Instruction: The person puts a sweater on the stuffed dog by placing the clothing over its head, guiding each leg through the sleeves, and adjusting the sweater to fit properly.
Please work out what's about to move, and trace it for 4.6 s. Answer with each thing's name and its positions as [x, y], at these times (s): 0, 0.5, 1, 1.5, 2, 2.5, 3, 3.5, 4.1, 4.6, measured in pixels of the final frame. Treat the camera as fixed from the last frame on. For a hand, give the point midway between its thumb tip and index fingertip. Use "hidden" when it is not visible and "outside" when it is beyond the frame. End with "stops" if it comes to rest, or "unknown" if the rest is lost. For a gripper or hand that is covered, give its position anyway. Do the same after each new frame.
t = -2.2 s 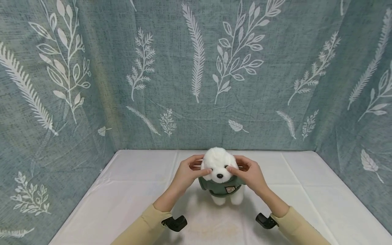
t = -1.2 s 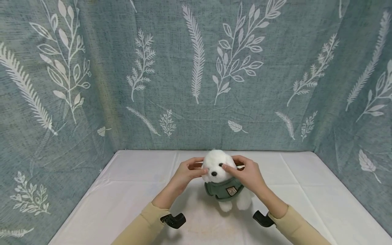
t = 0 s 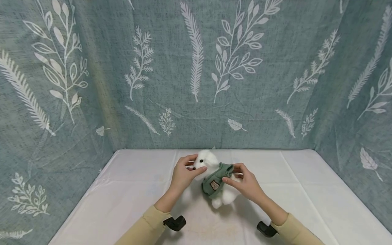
white stuffed dog: [216, 179] [218, 183] [222, 186] [223, 186] [224, 187] [224, 187] [221, 186] stops
small green sweater: [216, 181] [213, 180] [214, 179] [214, 178] [219, 173] [220, 173] [224, 177] [221, 183] [221, 185] [221, 187]
left hand: [195, 160] [196, 162] [197, 164] [200, 162] [211, 175] [212, 179] [218, 189] [209, 174] [210, 178] [203, 183]
right hand: [219, 172] [216, 175] [217, 174] [223, 169] [226, 176] [223, 179] [220, 180] [221, 184] [222, 192] [225, 197]

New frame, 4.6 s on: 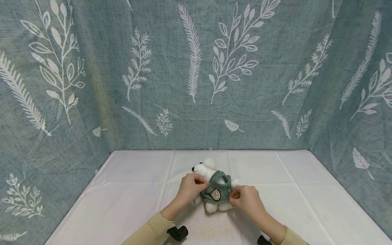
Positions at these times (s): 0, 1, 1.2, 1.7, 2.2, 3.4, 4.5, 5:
left hand: [200, 183] [206, 175] [207, 178] [210, 182] [211, 184] [210, 193] [200, 192] [208, 184]
right hand: [222, 196] [218, 168] [217, 172] [220, 179] [218, 183] [222, 178] [219, 181] [217, 178]

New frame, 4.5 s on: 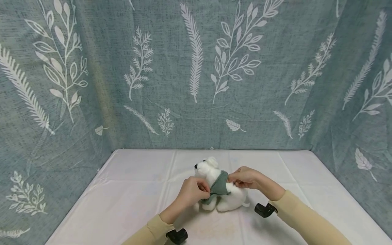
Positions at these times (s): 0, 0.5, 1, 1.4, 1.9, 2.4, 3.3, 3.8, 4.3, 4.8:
left hand: [201, 191] [209, 183] [211, 183] [211, 185] [205, 183] [204, 175] [213, 172] [205, 167] [204, 177] [200, 175]

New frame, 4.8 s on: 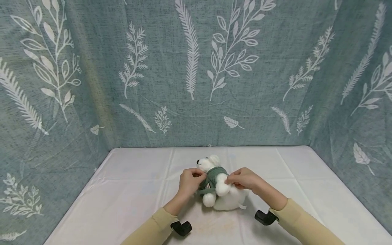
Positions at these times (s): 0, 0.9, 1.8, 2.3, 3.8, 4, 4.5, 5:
white stuffed dog: [221, 185] [220, 184] [217, 185] [216, 183] [207, 183] [212, 182] [213, 186] [215, 186]
small green sweater: [212, 179] [212, 177] [212, 173] [215, 170] [207, 171] [209, 170] [212, 175] [212, 177]
left hand: [198, 173] [196, 184] [197, 174] [200, 166] [192, 171] [194, 170] [201, 168] [193, 166]
right hand: [223, 179] [216, 168] [215, 173] [220, 177] [211, 171] [214, 170] [217, 183] [220, 165]

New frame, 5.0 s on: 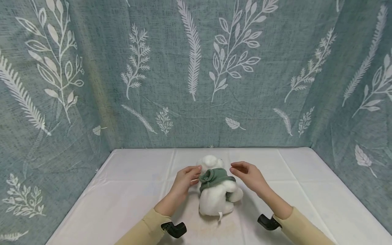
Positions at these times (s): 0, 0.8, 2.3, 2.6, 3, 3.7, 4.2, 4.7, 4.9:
left hand: [194, 167] [199, 174] [201, 173] [201, 170] [199, 169] [197, 168] [202, 177] stops
right hand: [221, 166] [214, 174] [215, 173] [221, 169] [223, 176] [220, 166] [211, 173] [214, 180] [213, 178]

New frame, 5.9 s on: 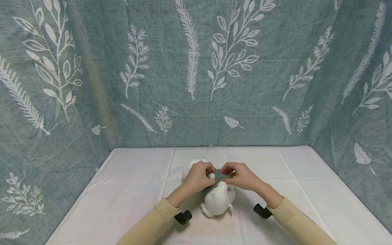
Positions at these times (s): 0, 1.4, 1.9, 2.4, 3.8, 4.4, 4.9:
right hand: [212, 175] [215, 178] [213, 179] [215, 184] stops

